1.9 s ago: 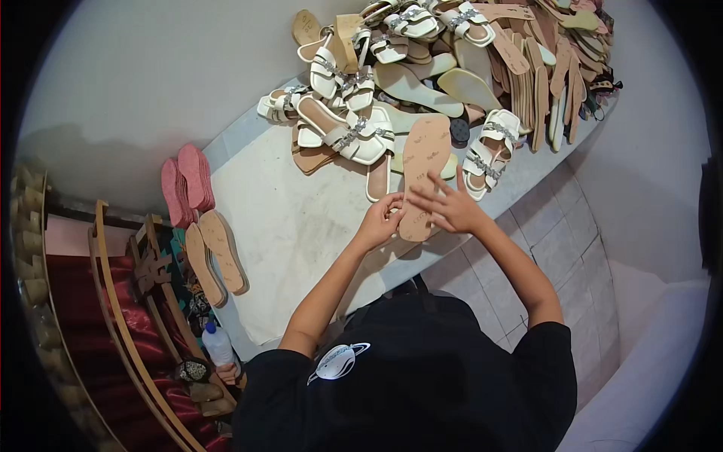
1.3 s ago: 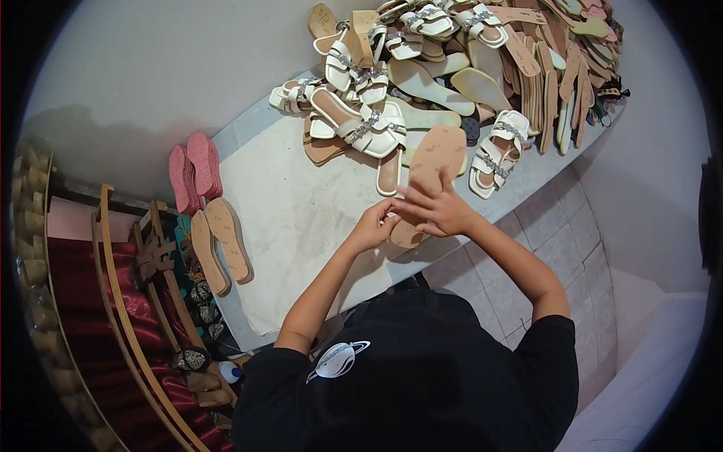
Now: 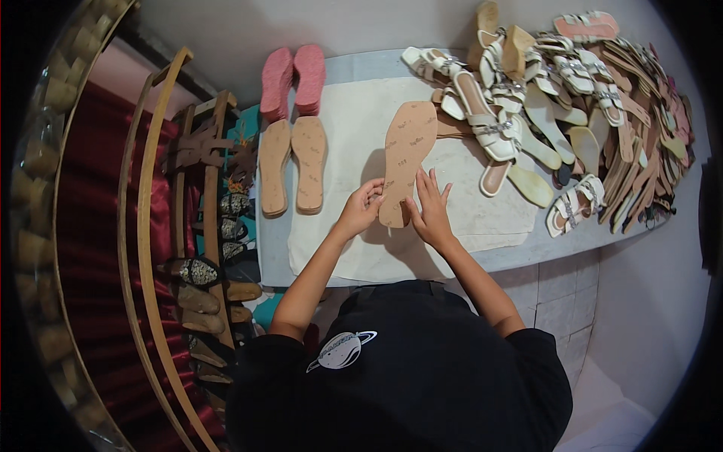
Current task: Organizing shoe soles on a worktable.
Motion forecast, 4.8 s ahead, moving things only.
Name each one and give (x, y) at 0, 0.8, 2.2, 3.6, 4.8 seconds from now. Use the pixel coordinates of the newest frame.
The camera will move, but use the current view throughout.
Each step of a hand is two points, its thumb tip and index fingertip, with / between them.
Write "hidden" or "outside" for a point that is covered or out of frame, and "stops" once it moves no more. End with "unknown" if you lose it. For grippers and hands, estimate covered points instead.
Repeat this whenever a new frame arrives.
tan printed shoe sole: (407, 160) (279, 167) (280, 166) (272, 166) (272, 166)
left hand: (385, 199)/(387, 181) (274, 201)/(273, 190) (273, 194)/(272, 184) (343, 196)/(340, 178) (584, 254)/(595, 240)

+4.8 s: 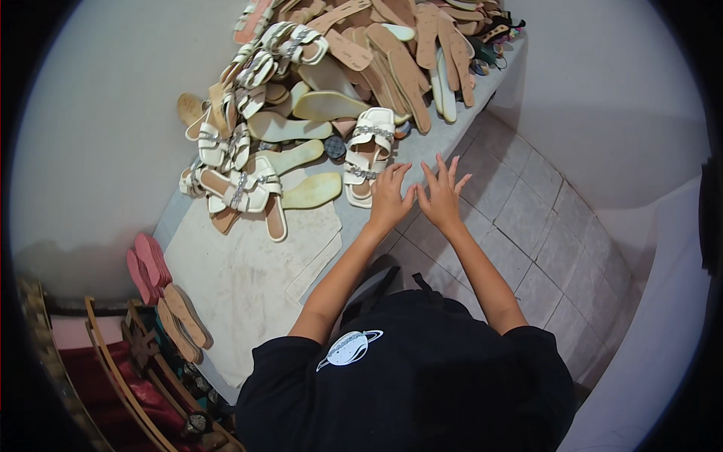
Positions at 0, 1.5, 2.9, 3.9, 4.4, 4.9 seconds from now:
tan printed shoe sole: (461, 62) (467, 52) (469, 63) (324, 240) (253, 346) (202, 354)
left hand: (413, 188)/(409, 166) (454, 80)/(447, 68) (454, 89)/(453, 91) (334, 263)/(329, 257) (271, 356)/(267, 350) (217, 364)/(216, 359)
right hand: (418, 188)/(423, 165) (455, 98)/(465, 90) (482, 102)/(470, 83) (352, 239)/(324, 211) (294, 341)/(283, 335) (231, 353)/(229, 347)

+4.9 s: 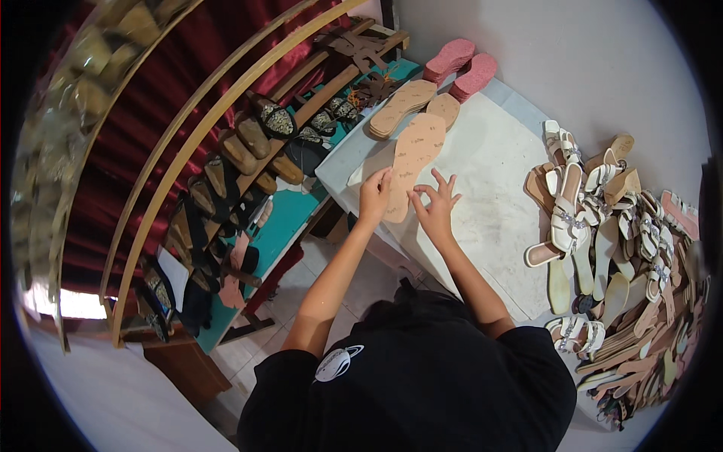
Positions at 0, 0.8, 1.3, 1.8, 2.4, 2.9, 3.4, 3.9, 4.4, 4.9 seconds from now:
tan printed shoe sole: (411, 163) (405, 102) stops
left hand: (390, 175)/(391, 170) (389, 115)/(390, 105) (393, 118)/(395, 107) (392, 120)/(393, 110) (433, 166)/(439, 151) (510, 308)/(525, 297) (540, 382)/(554, 378) (584, 391)/(597, 385) (603, 386)/(613, 376) (605, 387)/(610, 380)
right hand: (410, 197)/(415, 193) (398, 125)/(403, 126) (401, 129)/(406, 129) (402, 131)/(407, 132) (437, 172)/(447, 165) (509, 311)/(520, 308) (539, 386)/(545, 386) (578, 389)/(582, 391) (593, 376)/(600, 384) (597, 382)/(600, 393)

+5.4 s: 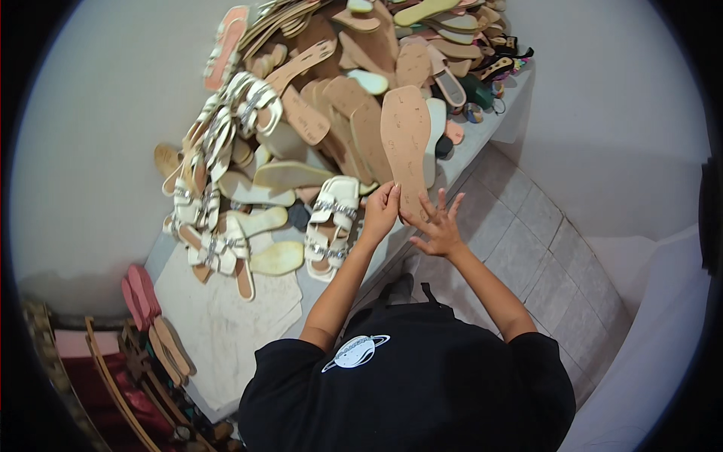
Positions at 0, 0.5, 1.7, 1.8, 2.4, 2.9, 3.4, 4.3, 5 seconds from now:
tan printed shoe sole: (406, 149) (334, 274) (172, 357) (171, 357) (162, 355) stops
left hand: (398, 187)/(407, 183) (336, 296)/(345, 284) (193, 374)/(192, 368) (190, 375)/(189, 369) (175, 371)/(174, 366) (177, 368)/(175, 364) (178, 369)/(174, 365) (200, 318)/(193, 310) (326, 248)/(322, 232)
right hand: (408, 237)/(405, 208) (364, 317)/(339, 301) (174, 341)/(161, 326) (174, 341)/(160, 325) (188, 372)/(179, 355) (190, 372)/(180, 353) (192, 373)/(181, 354) (204, 319)/(196, 303) (334, 248)/(337, 226)

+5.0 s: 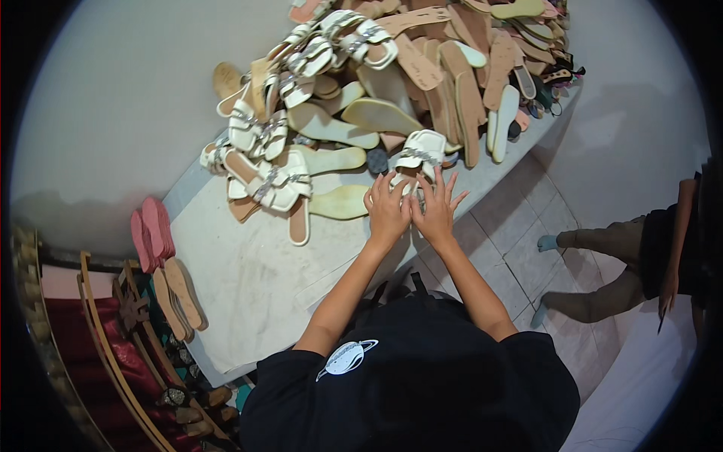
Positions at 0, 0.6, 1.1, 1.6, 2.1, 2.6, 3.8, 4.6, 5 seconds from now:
tan printed shoe sole: (499, 68) (499, 68) (503, 69) (510, 82) (414, 127) (313, 204) (172, 314) (169, 298) (169, 298)
left hand: (407, 197)/(406, 180) (470, 133)/(470, 114) (482, 111)/(475, 97) (485, 112)/(477, 105) (403, 157)/(401, 158) (318, 226)/(321, 225) (190, 327)/(194, 326) (180, 312)/(178, 306) (181, 311)/(178, 306)
right hand: (413, 200)/(420, 178) (473, 129)/(485, 115) (476, 102)/(500, 99) (482, 126)/(508, 121) (416, 215)/(425, 175) (358, 211)/(343, 183) (199, 327)/(190, 305) unknown

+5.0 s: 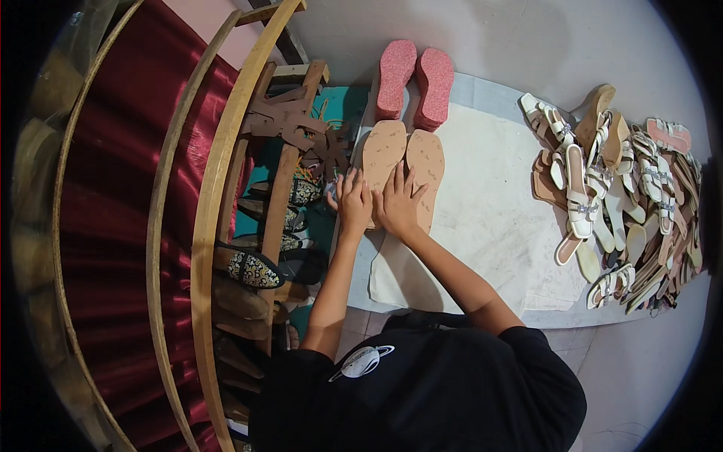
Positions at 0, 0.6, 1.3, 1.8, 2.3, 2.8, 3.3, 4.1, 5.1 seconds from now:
tan printed shoe sole: (645, 282) (645, 282) (645, 282) (645, 282) (645, 282) (645, 282) (641, 278) (638, 301) (593, 331)
left hand: (366, 186)/(361, 174) (367, 187)/(363, 173) (467, 223)/(469, 207) (546, 274)/(553, 261) (591, 317)/(596, 307) (604, 319)/(610, 311) (624, 295)/(630, 283) (622, 302)/(619, 297) (571, 325)/(569, 322)
right hand: (377, 194)/(396, 171) (376, 195)/(396, 172) (472, 226)/(482, 207) (548, 276)/(562, 264) (589, 319)/(600, 310) (612, 318)/(621, 315) (621, 288)/(632, 288) (616, 315)/(626, 311) (574, 342)/(580, 325)

